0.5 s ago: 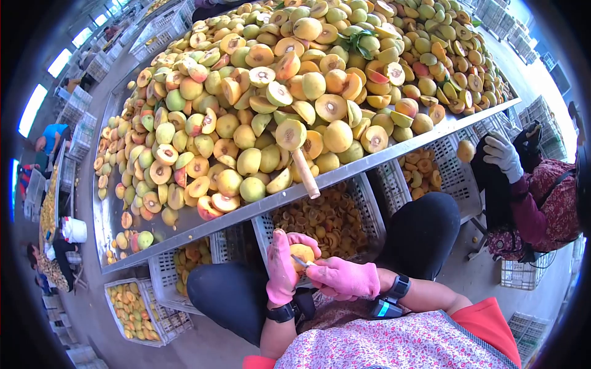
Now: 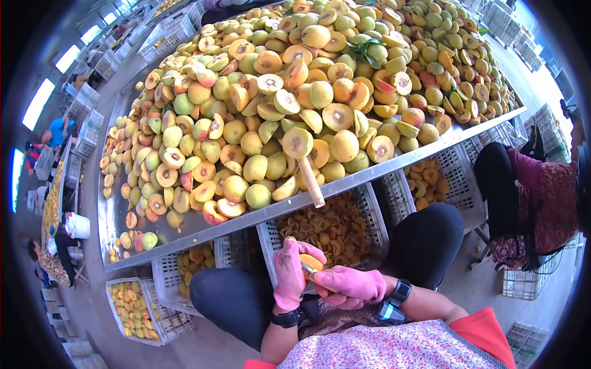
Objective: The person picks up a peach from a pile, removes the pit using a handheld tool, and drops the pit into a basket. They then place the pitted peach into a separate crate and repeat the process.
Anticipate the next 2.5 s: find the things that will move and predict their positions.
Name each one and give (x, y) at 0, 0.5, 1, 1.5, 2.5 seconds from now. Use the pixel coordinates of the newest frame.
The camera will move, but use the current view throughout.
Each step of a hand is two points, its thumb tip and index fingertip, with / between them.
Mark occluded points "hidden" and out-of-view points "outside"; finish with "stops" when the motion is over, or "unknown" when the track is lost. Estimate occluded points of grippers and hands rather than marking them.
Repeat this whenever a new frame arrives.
yellow peach half: (310, 264) (316, 270) (329, 268) (218, 268) hidden
wooden-handled pitting tool: (315, 275) (320, 283) (339, 289) (340, 263) (349, 270)
yellow peach half: (231, 208) (231, 208) (231, 208) (231, 208) (232, 180)
peach pit: hidden hidden (325, 273) (330, 249) hidden
left hand: (287, 238)/(318, 259) (290, 242)/(320, 269) (303, 236)/(337, 266) (201, 239)/(224, 254) (214, 165)/(243, 165)
right hand: (316, 275)/(325, 295) (322, 283)/(328, 302) (342, 280)/(347, 304) (334, 275)/(335, 253) (338, 279)/(347, 271)

